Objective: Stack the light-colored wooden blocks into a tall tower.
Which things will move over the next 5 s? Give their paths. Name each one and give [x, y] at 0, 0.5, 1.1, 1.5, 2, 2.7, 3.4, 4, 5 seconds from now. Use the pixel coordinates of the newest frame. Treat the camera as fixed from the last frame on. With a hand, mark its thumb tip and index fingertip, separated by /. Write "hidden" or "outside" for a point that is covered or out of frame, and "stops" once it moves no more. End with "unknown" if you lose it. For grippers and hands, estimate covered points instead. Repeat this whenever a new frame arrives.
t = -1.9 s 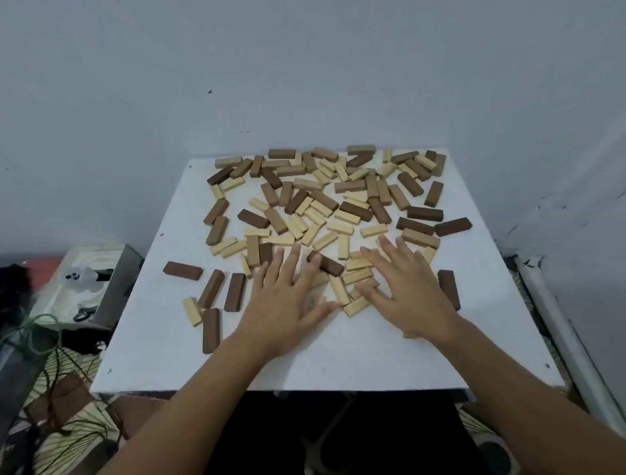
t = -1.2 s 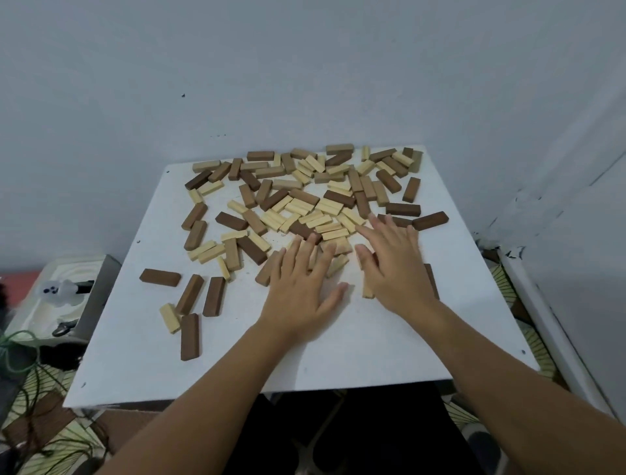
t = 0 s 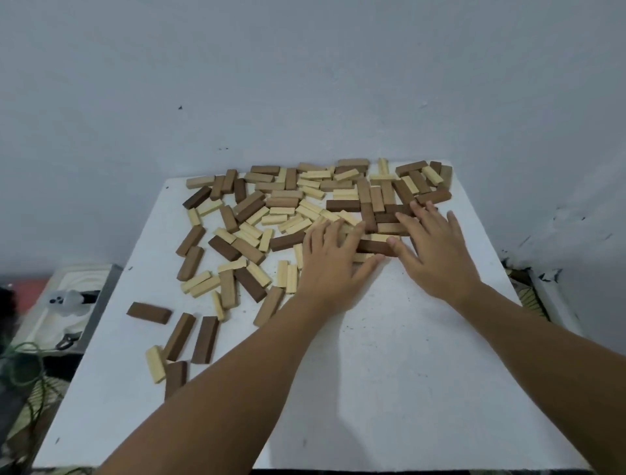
pile of light and dark wooden blocks: [303, 215] [291, 231] [279, 225] [289, 218] [295, 217] [299, 217] [303, 215] [307, 212] [312, 207]
left hand: [378, 253]/[362, 224] [222, 317]/[204, 279] [212, 285]/[203, 258] [229, 242]/[203, 225] [235, 288]/[219, 241] [237, 287]/[219, 253] [216, 258]/[219, 255] [249, 197]/[238, 188] [396, 242]/[374, 200]
right hand: [393, 237]/[399, 214] [265, 323]/[269, 277] [242, 309]/[237, 271] [252, 285]/[250, 255] [254, 247]/[261, 250] [261, 275]/[269, 236] [273, 265]/[279, 248] [285, 260]/[275, 253] [411, 198]/[418, 173]

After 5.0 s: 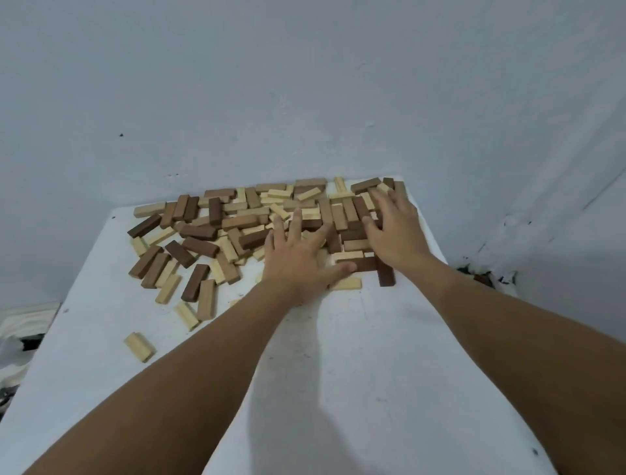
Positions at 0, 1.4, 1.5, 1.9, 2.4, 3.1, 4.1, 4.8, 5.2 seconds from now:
pile of light and dark wooden blocks: [269, 230] [251, 228] [250, 230] [253, 231] [262, 232] [257, 232] [252, 228] [232, 227] [252, 226]
left hand: [354, 261]/[331, 220] [323, 246]/[293, 227] [323, 245]/[290, 226] [320, 241]/[291, 238] [272, 199]/[245, 181] [253, 307]/[252, 282] [188, 329]/[165, 298] [193, 295]/[195, 289] [216, 225]/[170, 195]
right hand: [367, 216]/[372, 191] [300, 195]/[283, 189] [314, 193]/[298, 178] [325, 224]/[322, 210] [304, 217]/[308, 195] [271, 291]/[269, 259] [285, 263]/[273, 248] [240, 204]/[247, 187] [240, 288]/[241, 256]

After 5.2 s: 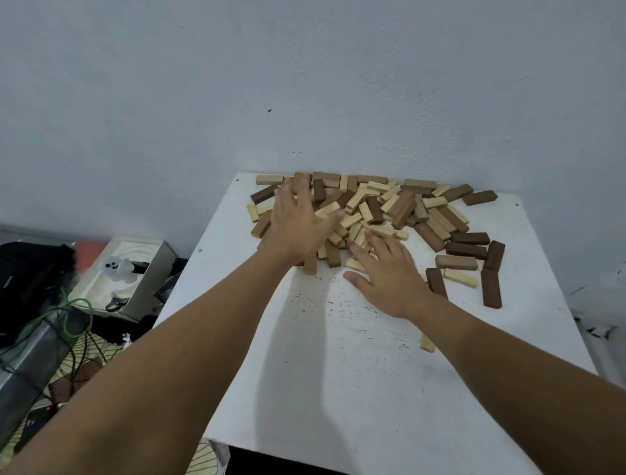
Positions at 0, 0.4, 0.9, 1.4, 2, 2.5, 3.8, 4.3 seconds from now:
pile of light and dark wooden blocks: [372, 215] [368, 214] [368, 210] [366, 207] [368, 203] [366, 208] [379, 212] [385, 213]
left hand: [345, 208]/[306, 172] [321, 264]/[311, 231] [315, 265]/[311, 235] [306, 248]/[303, 249] [336, 201]/[341, 190] [371, 269]/[360, 249] [442, 327]/[421, 297] [425, 279]/[417, 244]
right hand: [348, 269]/[350, 239] [353, 259]/[354, 244] [348, 264]/[354, 249] [350, 265]/[354, 250] [350, 261]/[354, 252] [377, 215]/[378, 194] [442, 269]/[442, 252] [440, 259]/[435, 241]

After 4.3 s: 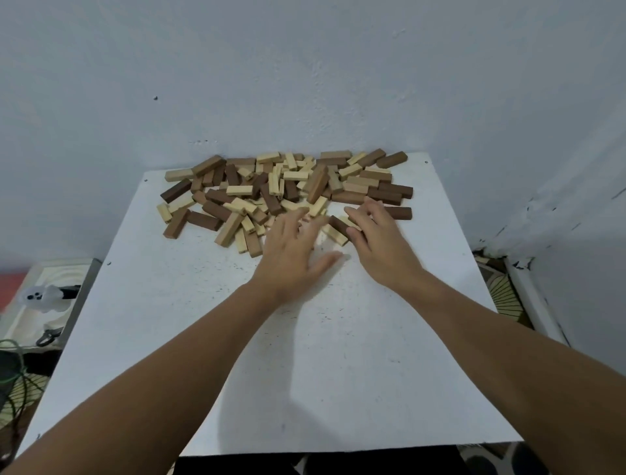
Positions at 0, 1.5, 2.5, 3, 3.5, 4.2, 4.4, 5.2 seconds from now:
light wooden block: hidden hidden hidden [296, 245] [261, 302] [257, 304] [259, 303] [263, 306]
light wooden block: hidden [301, 229] [307, 252] [304, 253] [273, 301] [272, 303] stops
left hand: [338, 249]/[328, 217] [276, 250]/[272, 217] [293, 242]/[290, 206] [289, 249]/[294, 240] [263, 327]/[257, 284] [268, 327]/[265, 278] [261, 329]/[265, 282] [273, 326]/[271, 291]
right hand: [353, 228]/[348, 211] [317, 243]/[308, 223] [326, 264]/[311, 247] [323, 261]/[310, 244] [291, 302]/[275, 292] [291, 294]/[293, 279] [291, 290]/[293, 274] [279, 315]/[283, 280]

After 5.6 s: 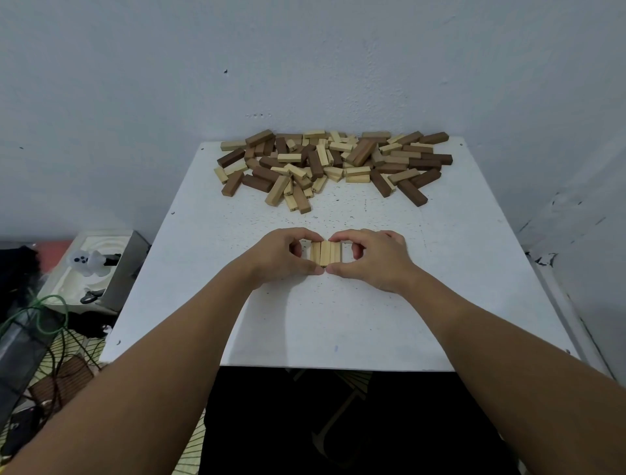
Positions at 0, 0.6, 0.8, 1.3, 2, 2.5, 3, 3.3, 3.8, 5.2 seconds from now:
light wooden block: [316, 253] [298, 266] stops
light wooden block: [326, 253] [308, 266] stops
light wooden block: [336, 253] [319, 265] stops
light wooden block: hidden hidden hidden hidden [292, 202] [287, 208] [291, 215] [279, 212] [283, 214] hidden
light wooden block: hidden hidden hidden hidden [307, 190] [314, 198] [312, 209] [304, 210] [297, 213] [328, 217]
left hand: [324, 268]/[323, 240] [306, 281]/[306, 247] [305, 280]/[306, 248] [305, 281]/[307, 246] [289, 208]/[290, 196] [292, 214]/[287, 204] [307, 222]/[294, 207] [292, 208]/[285, 200] [298, 223]/[285, 200] [317, 218]/[320, 215]
right hand: [327, 260]/[333, 235] [307, 274]/[313, 245] [307, 274]/[313, 244] [307, 277]/[313, 242] [323, 201]/[313, 187] [322, 206]/[318, 197] [313, 212]/[311, 212] [306, 212]/[303, 201] [302, 219]/[295, 211] [344, 216]/[341, 205]

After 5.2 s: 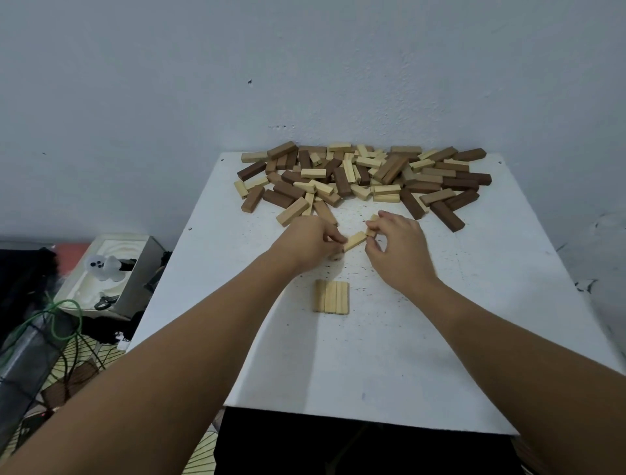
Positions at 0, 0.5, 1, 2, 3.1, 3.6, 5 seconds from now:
light wooden block: hidden hidden [372, 249] [396, 299] [403, 311] stops
light wooden block: [354, 241] [382, 246] [388, 250] [411, 302] stops
light wooden block: [373, 225] [392, 247] [397, 248] [421, 303] [400, 291] stops
left hand: [342, 242]/[345, 237] [374, 251]/[374, 248] [379, 268]/[368, 235] [401, 319]/[407, 284] [406, 314]/[407, 270] [402, 318]/[390, 278] [402, 321]/[380, 295]
right hand: [371, 239]/[368, 227] [388, 256]/[389, 233] [390, 261]/[393, 229] [408, 320]/[411, 283] [418, 322]/[415, 280] [420, 323]/[418, 284] [418, 325]/[428, 308]

